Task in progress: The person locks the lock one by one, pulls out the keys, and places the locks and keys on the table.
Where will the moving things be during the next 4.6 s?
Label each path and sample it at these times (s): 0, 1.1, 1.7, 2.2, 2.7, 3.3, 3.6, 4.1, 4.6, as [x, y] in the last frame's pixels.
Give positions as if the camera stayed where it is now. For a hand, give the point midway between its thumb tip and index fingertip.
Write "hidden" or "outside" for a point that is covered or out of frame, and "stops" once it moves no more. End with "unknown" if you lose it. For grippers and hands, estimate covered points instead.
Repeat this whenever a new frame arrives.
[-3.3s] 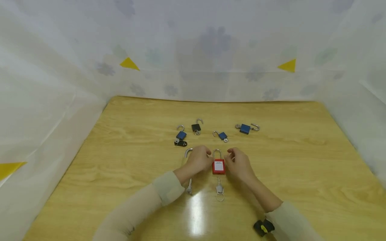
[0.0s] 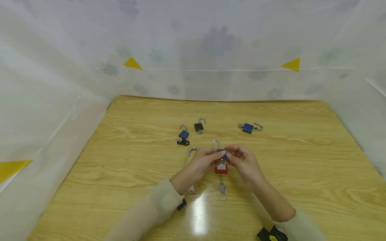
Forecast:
small blue padlock: [222, 154] [221, 159] stops
small silver key: [223, 161] [223, 168] stops
left hand: [227, 153] [227, 159] stops
right hand: [228, 152] [218, 145] [219, 148] [225, 150] [225, 151] stops

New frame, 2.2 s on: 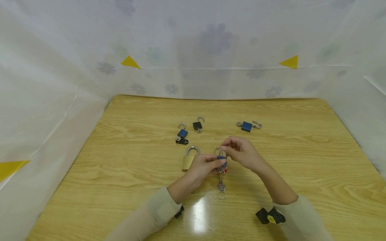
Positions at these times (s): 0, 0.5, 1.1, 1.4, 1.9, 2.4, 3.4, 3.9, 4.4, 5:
small blue padlock: [221, 161] [221, 161] [222, 160] [221, 160] [222, 159] [222, 159] [217, 152] stops
small silver key: [220, 169] [221, 169] [221, 168] [220, 169] [220, 168] [220, 167] [217, 161] [219, 162] stops
left hand: [227, 160] [226, 160] [226, 158] [226, 159] [227, 158] [226, 158] [221, 150] [224, 153] stops
right hand: [223, 149] [224, 149] [224, 151] [225, 154] [225, 153] [225, 151] [219, 163] [219, 162] [220, 164] [217, 169]

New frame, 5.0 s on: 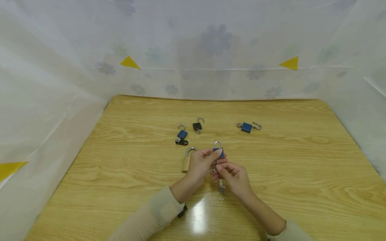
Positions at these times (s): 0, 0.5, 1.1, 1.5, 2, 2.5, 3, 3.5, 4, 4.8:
small blue padlock: [219, 153] [215, 153] [209, 155] [210, 156] [212, 156] [234, 162] [241, 163] [247, 164] [244, 168] [244, 169]
small silver key: [217, 165] [221, 166] [245, 183] [246, 186] stops
left hand: [225, 152] [220, 151] [214, 152] [216, 154] [218, 156] [237, 161] [246, 162] [242, 162] [242, 166] [241, 166]
right hand: [217, 170] [223, 170] [250, 188] [252, 192] [253, 188] [240, 161] [247, 161] [252, 163] [249, 168] [249, 168]

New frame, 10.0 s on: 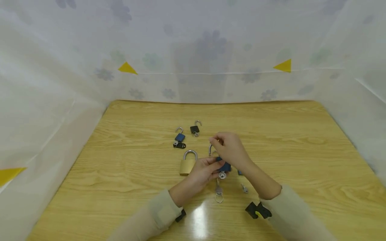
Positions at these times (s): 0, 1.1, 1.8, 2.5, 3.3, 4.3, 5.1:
large blue padlock: [224, 165] [221, 166] [221, 167] [220, 166] [220, 166] [216, 158] [217, 158]
left hand: [227, 161] [225, 162] [226, 162] [225, 161] [225, 162] [220, 154] [220, 153]
right hand: [212, 143] [222, 145] [223, 148] [222, 151] [223, 149] [219, 175] [219, 175]

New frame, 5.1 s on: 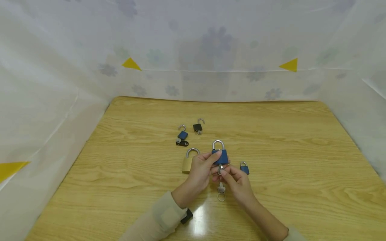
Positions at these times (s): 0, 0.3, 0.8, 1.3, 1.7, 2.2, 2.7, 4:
large blue padlock: [220, 157] [220, 157] [212, 151] [209, 156] [211, 156] [211, 156] [213, 157] hidden
medium silver key: [221, 169] [222, 170] [225, 165] [244, 147] [243, 145] [240, 144] stops
left hand: [224, 152] [224, 152] [215, 146] [212, 151] [214, 151] stops
right hand: [223, 174] [222, 177] [226, 172] [246, 151] [246, 148] stops

